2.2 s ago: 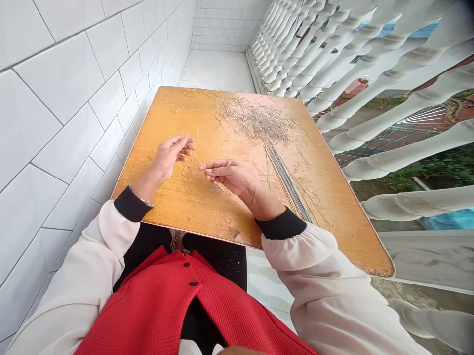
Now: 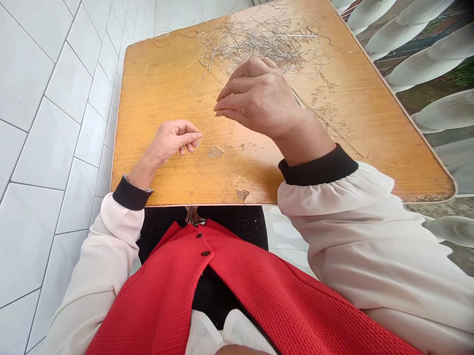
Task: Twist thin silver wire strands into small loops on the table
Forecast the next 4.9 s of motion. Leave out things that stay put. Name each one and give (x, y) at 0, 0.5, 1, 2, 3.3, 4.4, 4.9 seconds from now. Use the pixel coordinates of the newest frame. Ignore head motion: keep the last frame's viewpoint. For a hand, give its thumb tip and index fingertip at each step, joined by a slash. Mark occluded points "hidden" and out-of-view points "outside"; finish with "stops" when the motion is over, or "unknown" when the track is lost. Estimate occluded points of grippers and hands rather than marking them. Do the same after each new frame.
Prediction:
thin silver wire loop: (207, 126) (207, 125) (206, 129) (206, 120) (212, 143) (210, 145) (211, 138)
left hand: (201, 135)/(196, 138) (206, 136)/(196, 139) (209, 142)/(198, 144) (205, 133)/(199, 137) (215, 153)/(213, 152) (224, 149)/(214, 157) (213, 145)/(206, 152)

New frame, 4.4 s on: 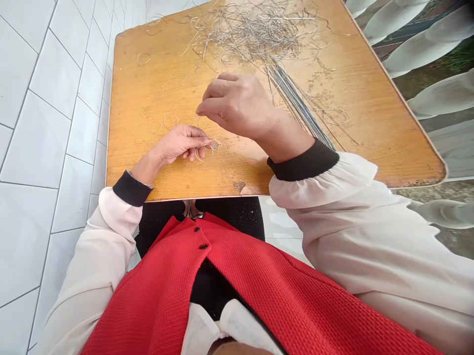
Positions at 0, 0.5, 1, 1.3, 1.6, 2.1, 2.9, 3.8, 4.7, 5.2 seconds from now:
thin silver wire loop: (205, 137) (205, 130) (203, 122) (203, 128) (199, 125) (193, 115) (194, 114) (193, 114) (189, 115) (194, 121)
left hand: (219, 141)/(209, 150) (208, 137)/(201, 144) (205, 133)/(200, 137) (207, 141)/(201, 144) (201, 137)/(198, 138) (192, 118)/(190, 123) (191, 119)/(191, 121) (190, 116)/(190, 121) (185, 113)/(184, 115) (188, 124)/(191, 121)

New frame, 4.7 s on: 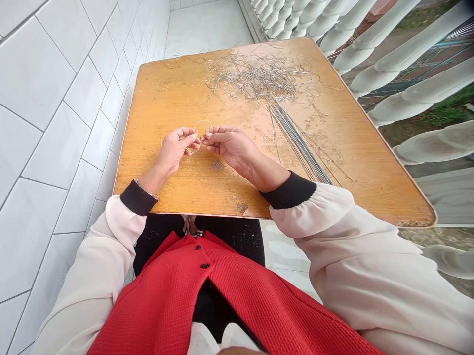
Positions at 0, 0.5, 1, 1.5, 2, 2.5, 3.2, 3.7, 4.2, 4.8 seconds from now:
thin silver wire loop: (200, 136) (204, 142) (199, 127) (196, 120) (206, 119) (210, 120) (206, 132) (211, 123) (208, 131) (211, 127)
left hand: (197, 134)/(196, 136) (198, 144)/(202, 141) (185, 114)/(191, 121) (197, 130)/(199, 136) (207, 126)/(202, 142) (202, 131)/(198, 143) (206, 137)/(191, 148) (203, 136)/(199, 141) (196, 138)/(196, 141) (199, 137)/(198, 143)
right hand: (202, 138)/(208, 134) (204, 131)/(205, 129) (208, 128)/(212, 126) (200, 129)/(201, 133) (200, 126)/(211, 132) (200, 128)/(209, 135) (198, 143)/(208, 144) (199, 131)/(210, 139) (195, 138)/(205, 145) (201, 134)/(209, 140)

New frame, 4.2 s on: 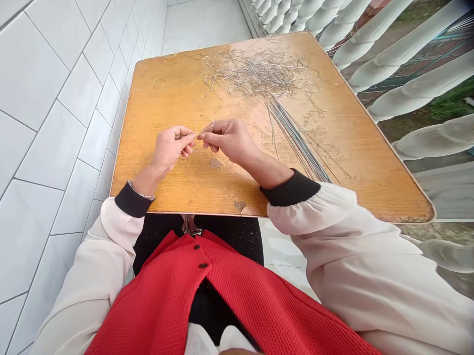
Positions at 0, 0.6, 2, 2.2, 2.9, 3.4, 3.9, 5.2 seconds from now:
thin silver wire loop: (205, 128) (208, 125) (201, 136) (201, 140) (198, 148) (192, 148) (195, 142) (198, 146)
left hand: (194, 136)/(193, 139) (196, 135)/(196, 141) (193, 127)/(193, 133) (198, 138)/(198, 138) (190, 128)/(189, 134) (184, 116)/(184, 128) (191, 137)/(192, 136) (200, 139)/(201, 146)
right hand: (192, 136)/(202, 143) (198, 132)/(206, 138) (209, 122)/(211, 133) (204, 131)/(203, 138) (192, 133)/(200, 144) (188, 133)/(194, 146) (190, 132)/(195, 141) (200, 118)/(208, 127)

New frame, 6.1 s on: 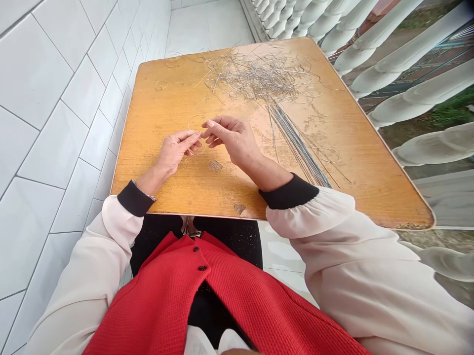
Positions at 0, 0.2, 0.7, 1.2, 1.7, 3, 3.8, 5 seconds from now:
thin silver wire loop: (199, 143) (197, 145) (199, 143) (204, 131) (203, 121) (208, 113) (202, 150) (195, 143)
left hand: (201, 132)/(203, 140) (204, 134)/(203, 144) (204, 128)/(202, 141) (200, 138)/(201, 141) (200, 136)/(203, 137) (200, 140)/(201, 141) (184, 114)/(185, 130) (177, 118)/(180, 126)
right hand: (200, 118)/(204, 130) (200, 121)/(205, 132) (199, 124)/(204, 134) (199, 125)/(207, 137) (197, 124)/(208, 136) (198, 126)/(201, 135) (195, 146)/(203, 149) (238, 113)/(240, 111)

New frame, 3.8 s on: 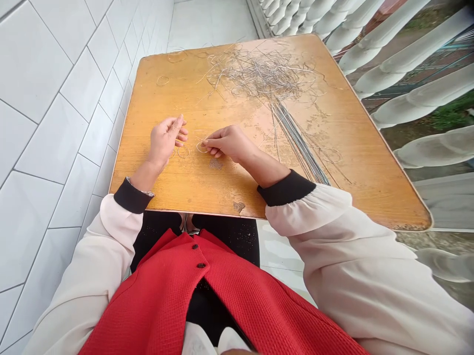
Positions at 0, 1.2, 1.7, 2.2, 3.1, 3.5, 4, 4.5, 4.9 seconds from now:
thin silver wire loop: (164, 81) (164, 81) (164, 81) (166, 82) (178, 73) (213, 48) (220, 102) (213, 109) (215, 110)
left hand: (186, 110)/(186, 127) (179, 114)/(181, 123) (187, 126)/(190, 130) (196, 125)/(199, 135) (183, 124)/(188, 127) (191, 99)/(191, 100) (208, 114)/(207, 123) (207, 123)/(204, 131) (210, 128)/(210, 134)
right hand: (196, 144)/(204, 146) (240, 110)/(242, 109) (232, 70)/(222, 71) (173, 85)/(168, 91) unknown

